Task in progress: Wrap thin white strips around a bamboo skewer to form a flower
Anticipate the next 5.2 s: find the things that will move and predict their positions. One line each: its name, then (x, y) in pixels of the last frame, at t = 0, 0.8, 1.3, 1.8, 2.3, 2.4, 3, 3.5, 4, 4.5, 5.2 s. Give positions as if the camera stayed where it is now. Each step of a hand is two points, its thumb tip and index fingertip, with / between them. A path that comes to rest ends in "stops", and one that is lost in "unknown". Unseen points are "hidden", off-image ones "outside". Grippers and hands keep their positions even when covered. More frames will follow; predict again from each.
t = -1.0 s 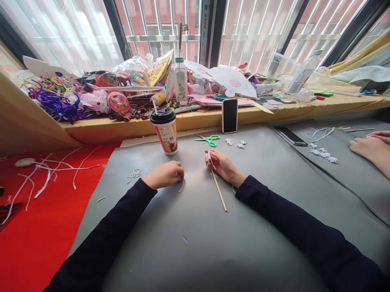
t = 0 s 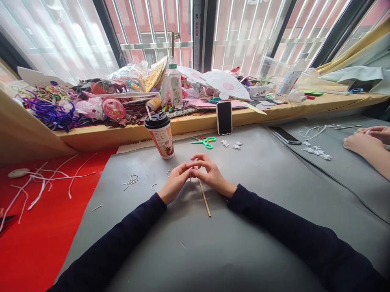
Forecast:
bamboo skewer: (203, 192) (190, 190) stops
left hand: (194, 168)/(197, 168) (196, 170)/(194, 168) (192, 169)/(192, 169) (192, 168)/(190, 165) (192, 169)/(192, 167) (192, 169)/(192, 165) (193, 169)/(192, 165) (191, 168)/(190, 165) (190, 167)/(189, 164) (192, 170)/(192, 166) (192, 173)/(193, 173)

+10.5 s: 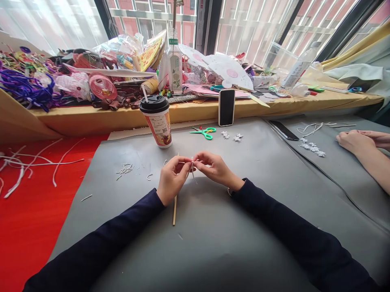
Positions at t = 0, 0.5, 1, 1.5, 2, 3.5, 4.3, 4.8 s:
left hand: (192, 165)/(192, 162) (191, 161)/(193, 165) (195, 169)/(196, 166) (194, 170)/(194, 166) (196, 172)/(198, 170) (187, 169)/(193, 162) (188, 163)/(189, 160) (187, 164)/(191, 161)

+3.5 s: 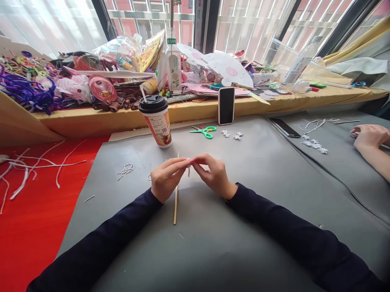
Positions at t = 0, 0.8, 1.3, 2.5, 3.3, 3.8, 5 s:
left hand: (186, 168)/(192, 162) (188, 163)/(188, 159) (187, 164)/(190, 160) (187, 162)/(188, 161) (187, 159)/(189, 159) stops
right hand: (195, 165)/(192, 162) (193, 161)/(193, 163) (193, 162)/(193, 163) (196, 156)/(198, 159) (192, 165)/(195, 160) (192, 164)/(186, 170) (192, 165)/(188, 176)

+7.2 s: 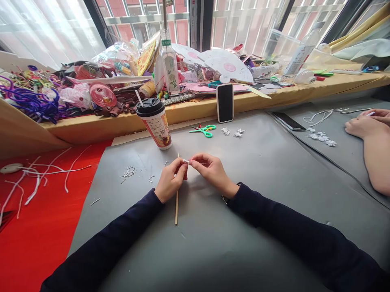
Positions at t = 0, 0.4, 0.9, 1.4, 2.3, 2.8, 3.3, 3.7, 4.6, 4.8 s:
left hand: (187, 165)/(188, 170) (189, 167)/(187, 172) (191, 167)/(188, 173) (189, 162)/(190, 163) (186, 161)/(186, 157) (182, 160)/(182, 156) (184, 160)/(184, 154) (190, 166)/(189, 159) (191, 169)/(187, 156) (189, 167)/(190, 160)
right hand: (193, 163)/(191, 162) (193, 161)/(191, 160) (193, 161)/(193, 163) (194, 165)/(189, 163) (194, 165)/(187, 161) (188, 173)/(184, 162) (194, 165)/(188, 160) (194, 160)/(191, 165) (193, 164)/(187, 165) (193, 163)/(186, 165)

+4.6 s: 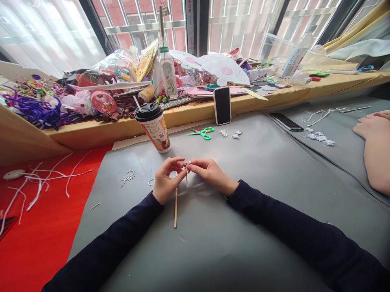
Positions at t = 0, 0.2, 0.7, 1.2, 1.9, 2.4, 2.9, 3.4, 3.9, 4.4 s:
left hand: (189, 172)/(185, 159) (187, 170)/(188, 163) (183, 171)/(188, 165) (182, 169)/(182, 170) (181, 162)/(183, 172) (183, 166)/(181, 161) (183, 168)/(180, 165) (185, 169)/(183, 159) (188, 171)/(189, 167) (184, 165)/(186, 168)
right hand: (190, 167)/(185, 168) (191, 166)/(185, 168) (191, 166)/(187, 174) (188, 173)/(183, 169) (188, 169)/(185, 165) (192, 163)/(191, 158) (193, 161)/(190, 160) (191, 167)/(186, 165) (194, 163)/(192, 162) (192, 163)/(186, 157)

